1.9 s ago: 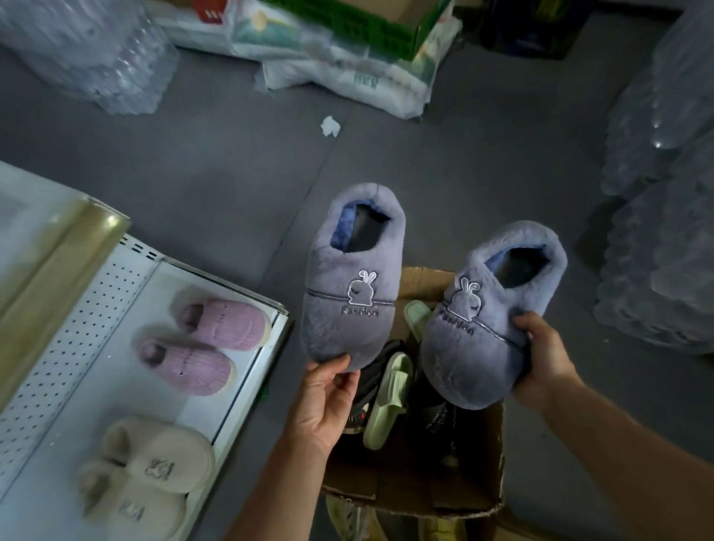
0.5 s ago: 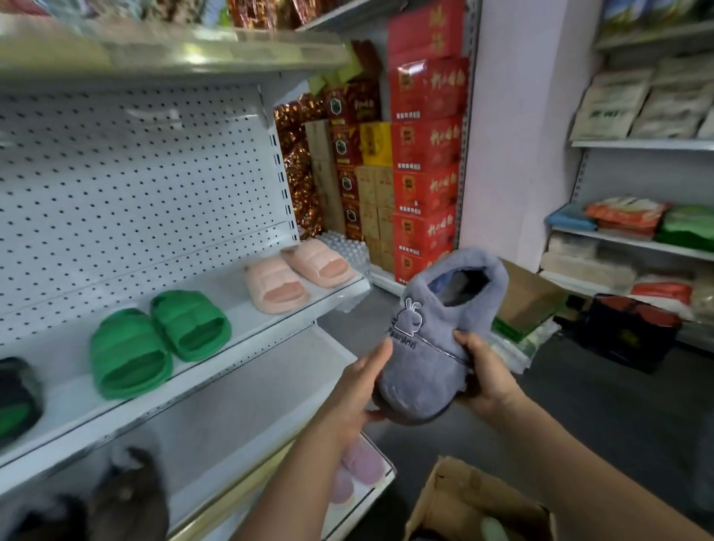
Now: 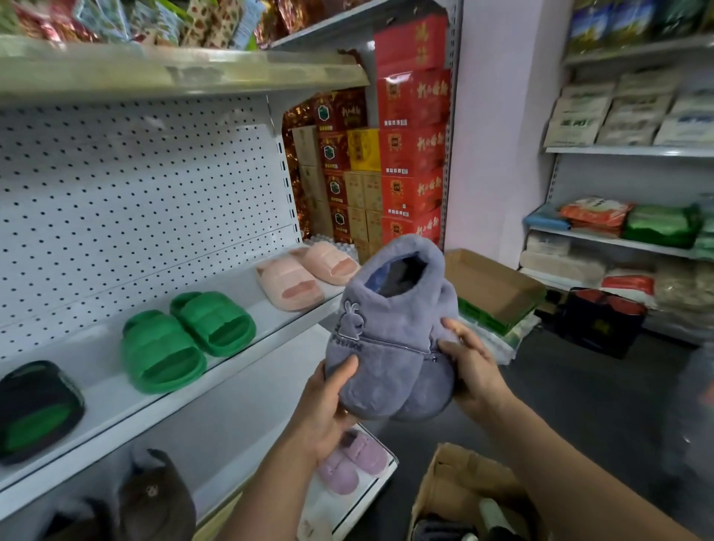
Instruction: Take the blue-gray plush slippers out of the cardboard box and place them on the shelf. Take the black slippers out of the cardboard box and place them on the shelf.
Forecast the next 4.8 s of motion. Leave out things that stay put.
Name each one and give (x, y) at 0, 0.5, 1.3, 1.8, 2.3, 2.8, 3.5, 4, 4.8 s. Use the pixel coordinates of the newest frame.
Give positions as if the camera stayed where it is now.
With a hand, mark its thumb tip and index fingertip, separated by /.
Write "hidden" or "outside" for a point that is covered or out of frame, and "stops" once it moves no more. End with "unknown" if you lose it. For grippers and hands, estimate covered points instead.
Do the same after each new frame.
blue-gray plush slipper: (435, 374) (435, 361) (373, 410) (332, 383) (335, 370) (335, 369) (324, 360) stops
blue-gray plush slipper: (386, 327) (358, 368) (325, 449) (289, 407) (286, 402) (298, 399) (291, 392) stops
left hand: (365, 360)/(363, 349) (343, 394)/(348, 387) (328, 462)/(329, 457) (291, 416)/(293, 415) (293, 414)/(284, 417) (311, 414)/(301, 415) (409, 468)/(414, 469) (443, 535)/(448, 536) outside/(427, 535)
right hand: (436, 340)/(435, 323) (453, 367)/(450, 365) (394, 411)/(389, 413) (348, 388)/(341, 388) (351, 371)/(353, 370) (360, 381)/(362, 372) (449, 433)/(443, 431) (508, 537)/(503, 538) outside

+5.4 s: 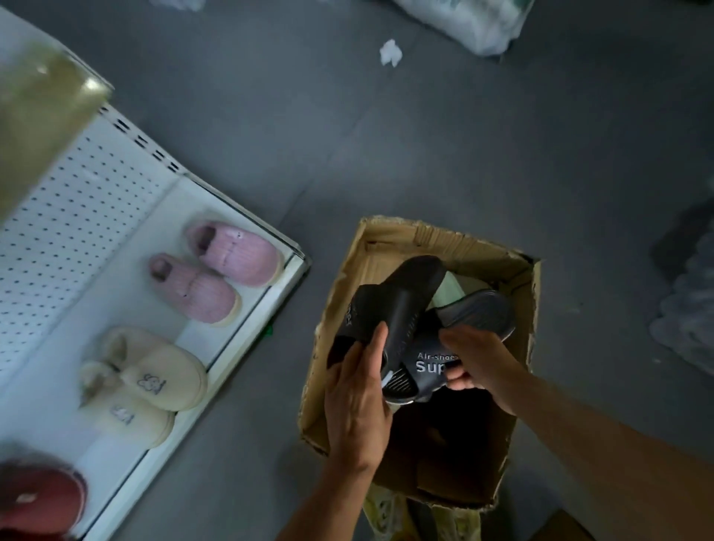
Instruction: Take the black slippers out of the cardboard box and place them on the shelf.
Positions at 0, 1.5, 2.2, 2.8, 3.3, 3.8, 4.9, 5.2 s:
black Super slide slipper: (388, 312) hidden hidden hidden hidden hidden hidden outside
black Super slide slipper: (448, 346) hidden hidden hidden hidden hidden outside outside

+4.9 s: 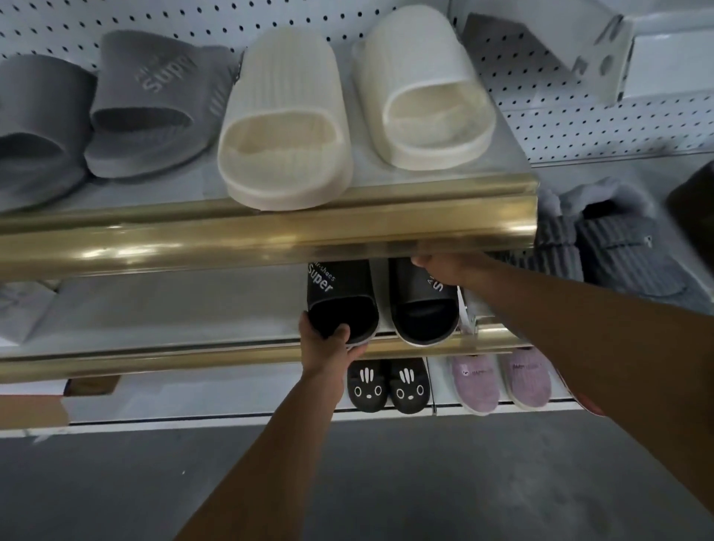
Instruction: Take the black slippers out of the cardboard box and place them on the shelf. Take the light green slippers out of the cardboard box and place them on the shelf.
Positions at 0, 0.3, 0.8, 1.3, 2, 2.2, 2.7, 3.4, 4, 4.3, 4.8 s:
black Super slide slipper: (340, 292) (345, 289) (345, 275) stops
black Super slide slipper: (424, 296) (417, 291) (411, 273) stops
left hand: (347, 331)/(326, 308) (347, 326)/(325, 305) (364, 363)/(365, 352) outside unknown
right hand: (414, 256)/(418, 267) (417, 259)/(421, 259) (469, 319)/(456, 294) outside unknown

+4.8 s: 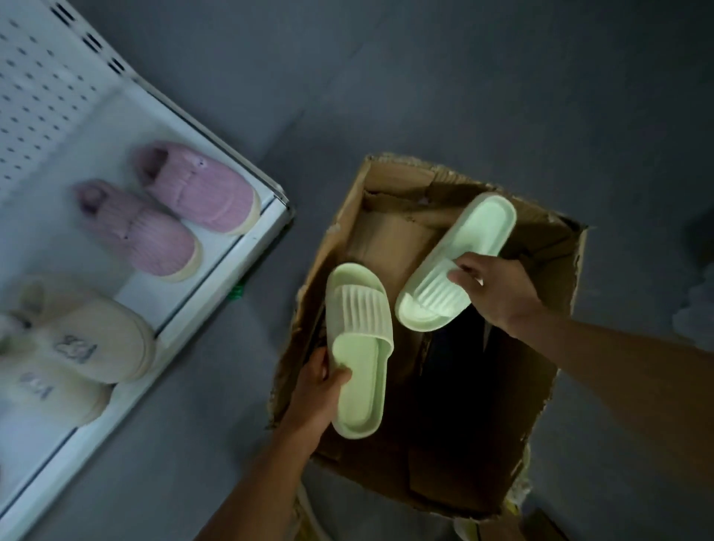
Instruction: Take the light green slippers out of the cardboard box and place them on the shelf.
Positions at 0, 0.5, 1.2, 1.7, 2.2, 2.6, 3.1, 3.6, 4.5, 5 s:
light green slide slipper: (358, 349) (234, 350) hidden hidden hidden hidden hidden hidden hidden hidden
light green slide slipper: (456, 263) (447, 234) hidden hidden hidden hidden hidden hidden hidden hidden
left hand: (348, 368)/(341, 349) (190, 444)/(218, 360) unknown
right hand: (451, 268)/(454, 272) (491, 214)/(487, 203) unknown

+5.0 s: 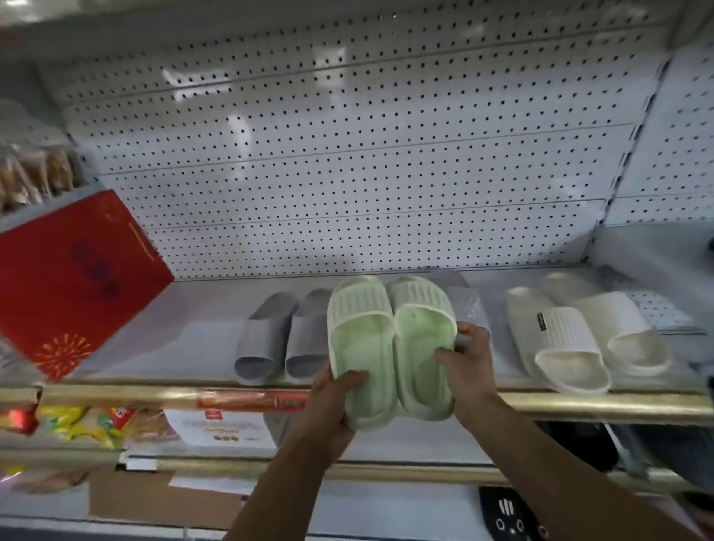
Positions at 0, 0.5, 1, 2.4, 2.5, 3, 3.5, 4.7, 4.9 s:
light green slide slipper: (424, 346) (416, 325) (406, 306) (407, 287) (395, 278) (293, 269) (210, 299) (196, 334) (208, 328)
light green slide slipper: (363, 350) (369, 337) (366, 338) (341, 340) (328, 334) (260, 356) (202, 268) (176, 320) (176, 320)
left hand: (369, 380)/(368, 350) (364, 346)/(363, 332) (341, 342)/(342, 366) (334, 254)/(337, 258) (321, 248)/(322, 255) (219, 261)/(220, 280) (151, 292)/(160, 305) (153, 344)/(151, 321) (156, 348)/(156, 323)
right hand: (442, 356)/(449, 331) (420, 322)/(428, 317) (388, 321)/(423, 290) (406, 342)/(430, 290) (398, 333)/(417, 278) (309, 298)/(310, 245) (205, 283)/(219, 302) (171, 362)/(180, 319) (188, 352)/(193, 312)

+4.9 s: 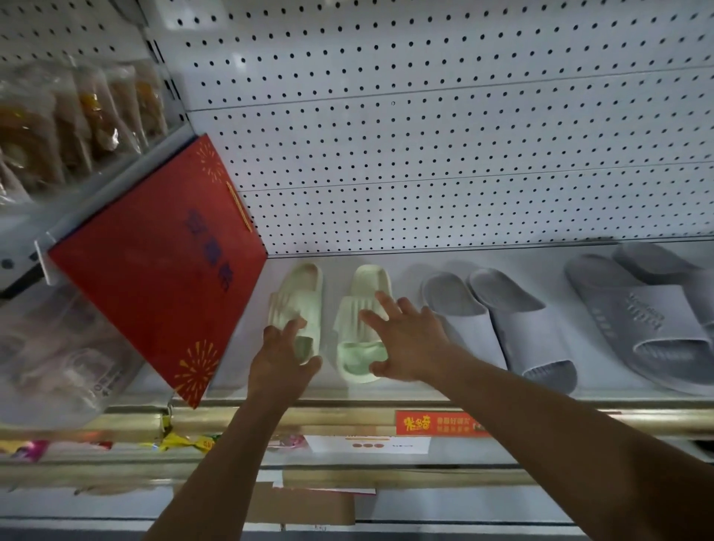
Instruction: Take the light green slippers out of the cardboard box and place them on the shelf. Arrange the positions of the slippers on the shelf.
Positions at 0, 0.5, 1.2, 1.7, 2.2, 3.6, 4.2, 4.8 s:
light green slide slipper: (363, 323) (364, 322) (367, 325) (367, 325) (367, 325) (368, 323) (417, 343) (421, 339)
light green slide slipper: (296, 310) (296, 308) (292, 321) (292, 321) (292, 321) (289, 321) (355, 325) (390, 311)
pair of plain gray slides: (499, 329) (499, 329) (499, 329) (542, 327) (637, 321) outside stops
pair of gray Super slides: (653, 316) (653, 316) (653, 316) (680, 315) outside (647, 270) (695, 331) outside
left hand: (319, 356)/(304, 321) (326, 332)/(315, 319) (560, 332)/(530, 282) (580, 357)/(531, 307) (587, 329)/(555, 323) (399, 321)/(365, 291) (443, 330)/(419, 303) outside
right hand: (370, 362)/(360, 306) (387, 354)/(374, 309) (657, 326)/(643, 309) (672, 316)/(653, 280) outside (647, 255)/(665, 262) (693, 316)/outside outside

